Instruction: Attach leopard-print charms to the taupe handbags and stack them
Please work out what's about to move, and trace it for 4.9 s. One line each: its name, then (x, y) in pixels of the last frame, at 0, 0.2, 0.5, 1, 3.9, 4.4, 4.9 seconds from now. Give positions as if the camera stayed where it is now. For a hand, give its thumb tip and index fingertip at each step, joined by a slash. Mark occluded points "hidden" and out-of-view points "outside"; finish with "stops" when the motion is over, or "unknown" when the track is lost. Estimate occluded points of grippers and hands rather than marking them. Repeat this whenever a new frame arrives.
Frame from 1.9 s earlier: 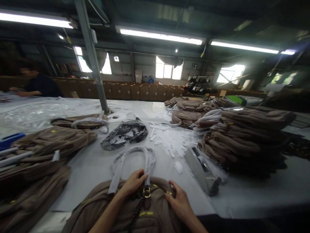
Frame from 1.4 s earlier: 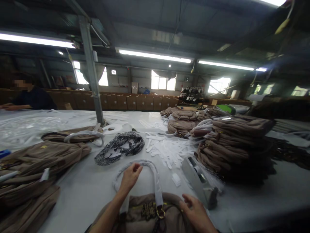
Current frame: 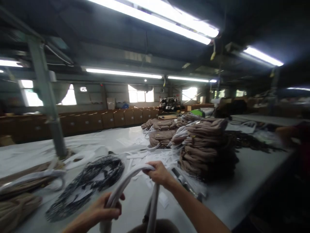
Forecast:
taupe handbag with white-wrapped handles: (153, 228) (155, 228) (157, 228) (161, 228) hidden hidden hidden
right hand: (140, 172)/(140, 175) (136, 183)/(137, 175) (139, 185)/(139, 174) (134, 193)/(133, 181) unknown

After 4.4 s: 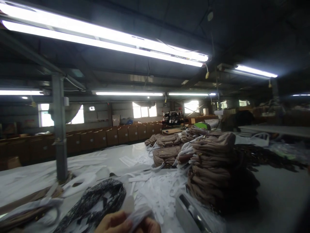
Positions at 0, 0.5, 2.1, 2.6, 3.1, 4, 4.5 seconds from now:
white fastening strip: hidden (119, 215) (138, 213) (135, 202) (132, 193) (116, 193) (116, 193)

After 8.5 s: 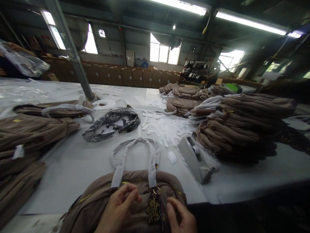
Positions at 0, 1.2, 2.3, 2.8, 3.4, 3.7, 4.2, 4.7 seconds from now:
leopard-print charm with gold ring: (154, 209) (167, 200) (159, 204) (156, 207) (156, 214) (158, 213) (157, 211) (155, 209)
left hand: (140, 188)/(139, 194) (152, 196)/(152, 204) (155, 197)/(155, 207) (157, 193)/(153, 205) (158, 193)/(154, 204) (157, 195)/(153, 203) (157, 191)/(156, 203) (155, 196)/(157, 188)
right hand: (168, 205)/(165, 201) (161, 198)/(158, 202) (161, 215)/(156, 202) (161, 201)/(159, 196) (159, 202)/(157, 198) (159, 202)/(156, 199) (161, 198)/(159, 191) (159, 199)/(159, 190)

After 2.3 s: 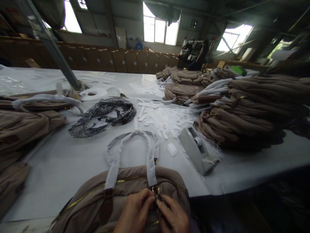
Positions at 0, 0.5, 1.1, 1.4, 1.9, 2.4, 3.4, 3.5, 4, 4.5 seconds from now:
leopard-print charm with gold ring: (159, 202) (157, 206) (157, 213) (158, 212) (157, 210) (156, 208) (152, 212) (151, 214) (152, 206) (148, 207)
left hand: (155, 195)/(155, 205) (156, 191)/(153, 202) (158, 191)/(154, 202) (157, 193)/(153, 202) (157, 190)/(156, 200) (154, 195)/(157, 186) (155, 186)/(151, 185) (155, 185)/(149, 181) (157, 177)/(155, 179) (155, 173)/(155, 174)
right hand: (162, 213)/(156, 202) (161, 199)/(160, 193) (160, 200)/(157, 195) (160, 200)/(156, 197) (161, 197)/(159, 188) (159, 197)/(158, 186) (173, 183)/(170, 181) (170, 182)/(168, 175) (168, 180)/(164, 174) (167, 182)/(160, 186)

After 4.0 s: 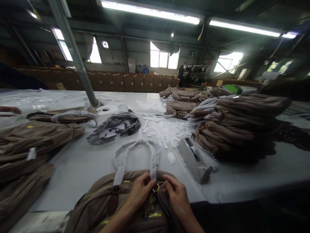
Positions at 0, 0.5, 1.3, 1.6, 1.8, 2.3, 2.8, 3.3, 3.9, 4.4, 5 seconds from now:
leopard-print charm with gold ring: (151, 204) (147, 204) (150, 199) (149, 202) (149, 203) (150, 201) (149, 202) (147, 201) (145, 202) stops
left hand: (156, 179)/(155, 182) (154, 173)/(155, 176) (153, 181)/(154, 184) (153, 179)/(154, 179) (153, 180)/(155, 175) (152, 179)/(156, 173) (152, 178)/(155, 177) (148, 178)/(147, 185) (150, 178)/(147, 187) (136, 193)/(134, 203) (138, 178)/(139, 182)
right hand: (165, 181)/(162, 176) (164, 183)/(158, 186) (164, 184)/(159, 186) (164, 182)/(159, 186) (164, 182)/(159, 188) (163, 181)/(157, 187) (159, 181)/(154, 186) (159, 185)/(153, 181) (154, 185)/(149, 184) (155, 180)/(153, 177) (151, 182)/(151, 186)

